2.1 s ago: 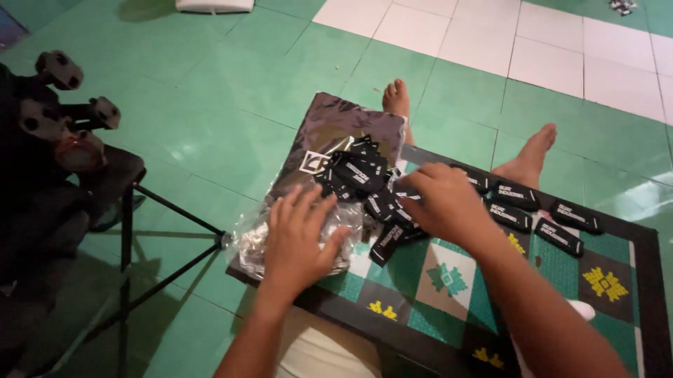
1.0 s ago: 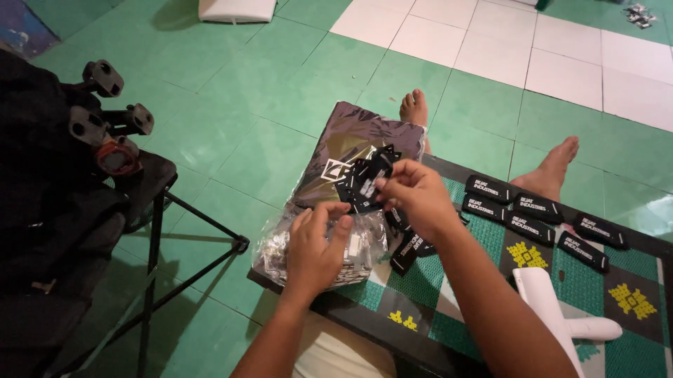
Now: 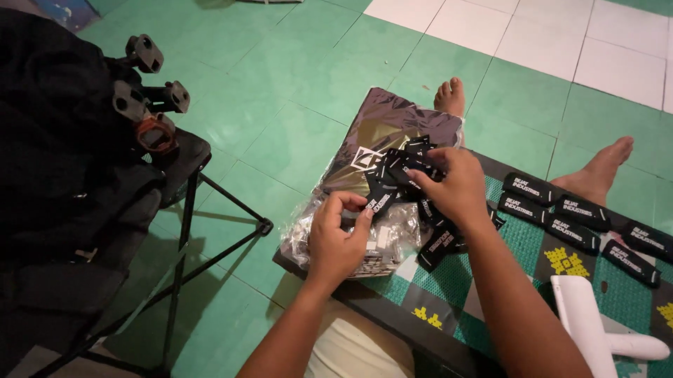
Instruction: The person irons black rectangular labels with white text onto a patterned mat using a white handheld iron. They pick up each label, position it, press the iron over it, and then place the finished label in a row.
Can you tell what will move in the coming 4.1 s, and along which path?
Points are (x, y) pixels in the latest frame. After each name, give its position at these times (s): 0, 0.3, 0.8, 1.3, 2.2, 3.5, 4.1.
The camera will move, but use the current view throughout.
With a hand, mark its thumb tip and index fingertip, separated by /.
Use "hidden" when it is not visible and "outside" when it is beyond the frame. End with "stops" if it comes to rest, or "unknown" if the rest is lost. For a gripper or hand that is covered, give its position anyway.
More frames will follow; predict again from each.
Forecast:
black label with white text: (380, 203) (381, 203) (379, 203) (460, 260) (498, 300) (484, 305) (482, 307)
left hand: (367, 211)/(362, 206) (370, 213)/(363, 205) (366, 216)/(361, 187) (450, 279)/(453, 262) (476, 299)/(488, 291) (479, 301)/(486, 291) (472, 294)/(481, 289)
right hand: (409, 175)/(429, 156) (417, 173)/(425, 165) (440, 165)/(444, 158) (471, 263)/(471, 253) (500, 311)/(503, 298) (500, 313)/(500, 298) (502, 316)/(499, 303)

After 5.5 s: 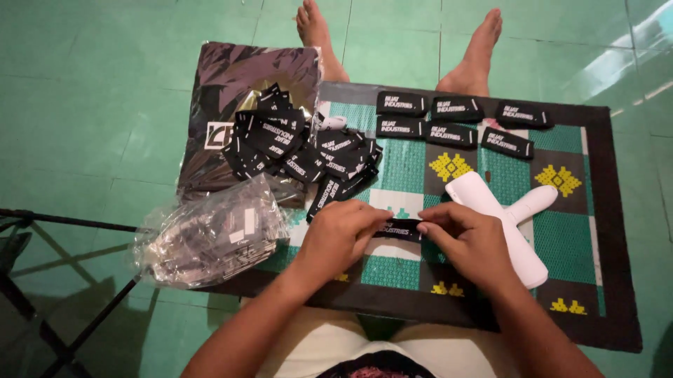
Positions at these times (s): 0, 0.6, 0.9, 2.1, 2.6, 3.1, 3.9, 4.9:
left hand: (381, 220)/(391, 217) (373, 215)/(377, 213) (376, 223)/(376, 211) (369, 267)/(369, 239) (371, 266)/(373, 239) (385, 246)/(371, 225) (375, 281)/(379, 242) (375, 280)/(377, 243)
right hand: (427, 226)/(422, 214) (413, 214)/(407, 204) (412, 214)/(404, 208) (409, 211)/(406, 203) (411, 216)/(402, 204) (404, 209)/(403, 207) (409, 215)/(402, 204) (413, 208)/(412, 196)

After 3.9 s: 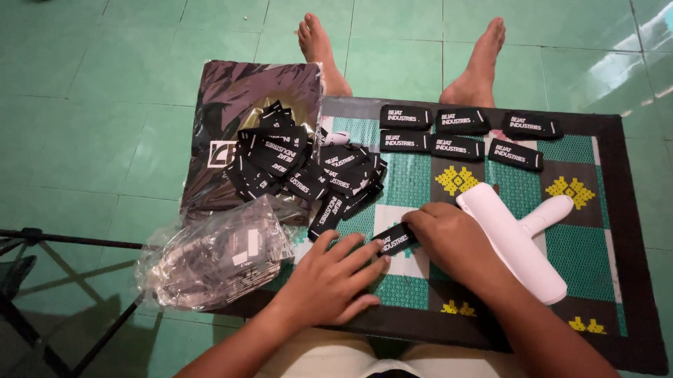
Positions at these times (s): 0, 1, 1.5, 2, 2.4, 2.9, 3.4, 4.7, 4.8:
black label with white text: (394, 240) (397, 241) (394, 242) (395, 242) (399, 240) (397, 241) (378, 250) (397, 247) (390, 251)
white T-shaped handheld iron: (516, 238) (516, 238) (516, 238) (516, 238) (516, 238) (511, 242) (420, 253) (467, 251) (443, 259)
right hand: (416, 229)/(408, 218) (420, 222)/(418, 210) (411, 241)/(407, 227) (423, 244)/(409, 230) (436, 241)/(427, 227) (490, 251)/(489, 188) (398, 249)/(383, 202) (437, 246)/(432, 191) (414, 258)/(404, 205)

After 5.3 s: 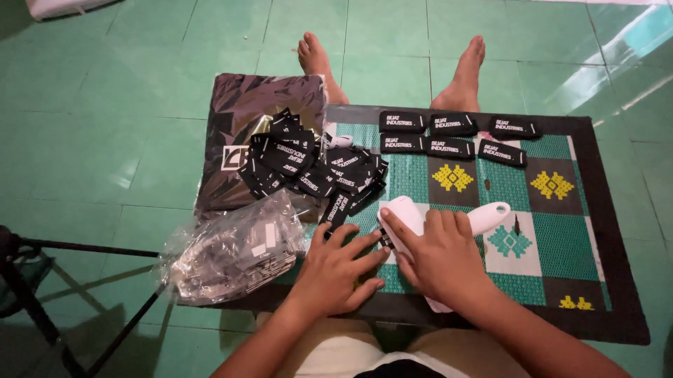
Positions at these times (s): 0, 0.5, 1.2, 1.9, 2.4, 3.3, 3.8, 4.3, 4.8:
black label with white text: (386, 238) (389, 236) (403, 231) (388, 236) (392, 234) (403, 231) (386, 239) (393, 235) (403, 231)
white T-shaped handheld iron: (425, 247) (432, 244) (484, 237) (426, 239) (436, 240) (483, 232) (423, 242) (435, 240) (476, 236)
right hand: (400, 251)/(383, 209) (404, 245)/(390, 208) (458, 233)/(455, 186) (402, 242)/(385, 205) (410, 242)/(395, 203) (457, 228)/(458, 179) (398, 243)/(383, 203) (409, 243)/(393, 205) (448, 238)/(442, 188)

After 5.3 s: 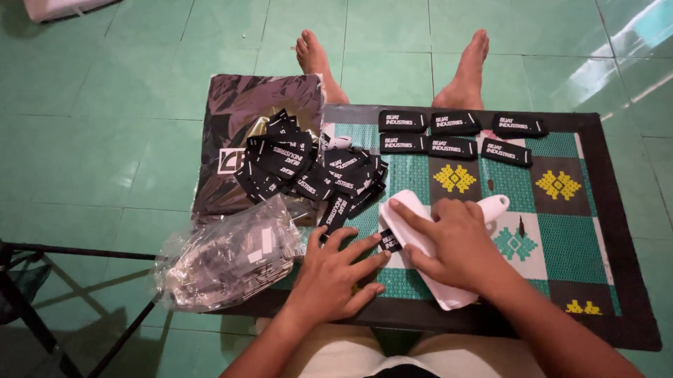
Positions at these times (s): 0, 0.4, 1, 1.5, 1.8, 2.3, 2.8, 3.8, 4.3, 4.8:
white T-shaped handheld iron: (433, 245) (428, 243) (456, 240) (450, 240) (424, 246) (441, 241) (468, 238) (444, 242) (489, 236) (424, 246)
right hand: (408, 248)/(391, 203) (403, 243)/(384, 206) (430, 243)/(416, 203) (423, 246)/(412, 198) (401, 249)/(379, 211) (416, 242)/(399, 203) (444, 241)/(431, 197) (419, 242)/(400, 205) (460, 233)/(454, 185) (400, 248)/(383, 204)

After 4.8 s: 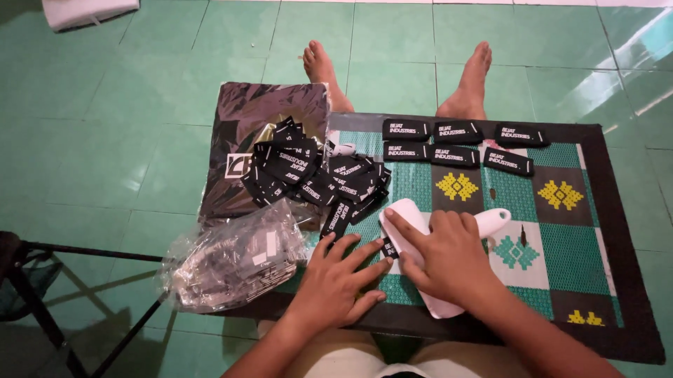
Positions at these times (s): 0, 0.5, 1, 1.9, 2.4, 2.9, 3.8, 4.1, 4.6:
black label with white text: (389, 249) (399, 244) (405, 243) (395, 245) (403, 242) (406, 242) (406, 241) (401, 244) (400, 246)
white T-shaped handheld iron: (427, 252) (446, 250) (478, 243) (439, 250) (461, 248) (510, 232) (518, 226) stops
right hand: (403, 253)/(387, 210) (421, 250)/(406, 209) (452, 241)/(443, 196) (410, 249)/(395, 211) (433, 250)/(424, 206) (488, 231)/(475, 185) (425, 242)/(419, 213) (417, 237)/(407, 223) (418, 238)/(412, 235)

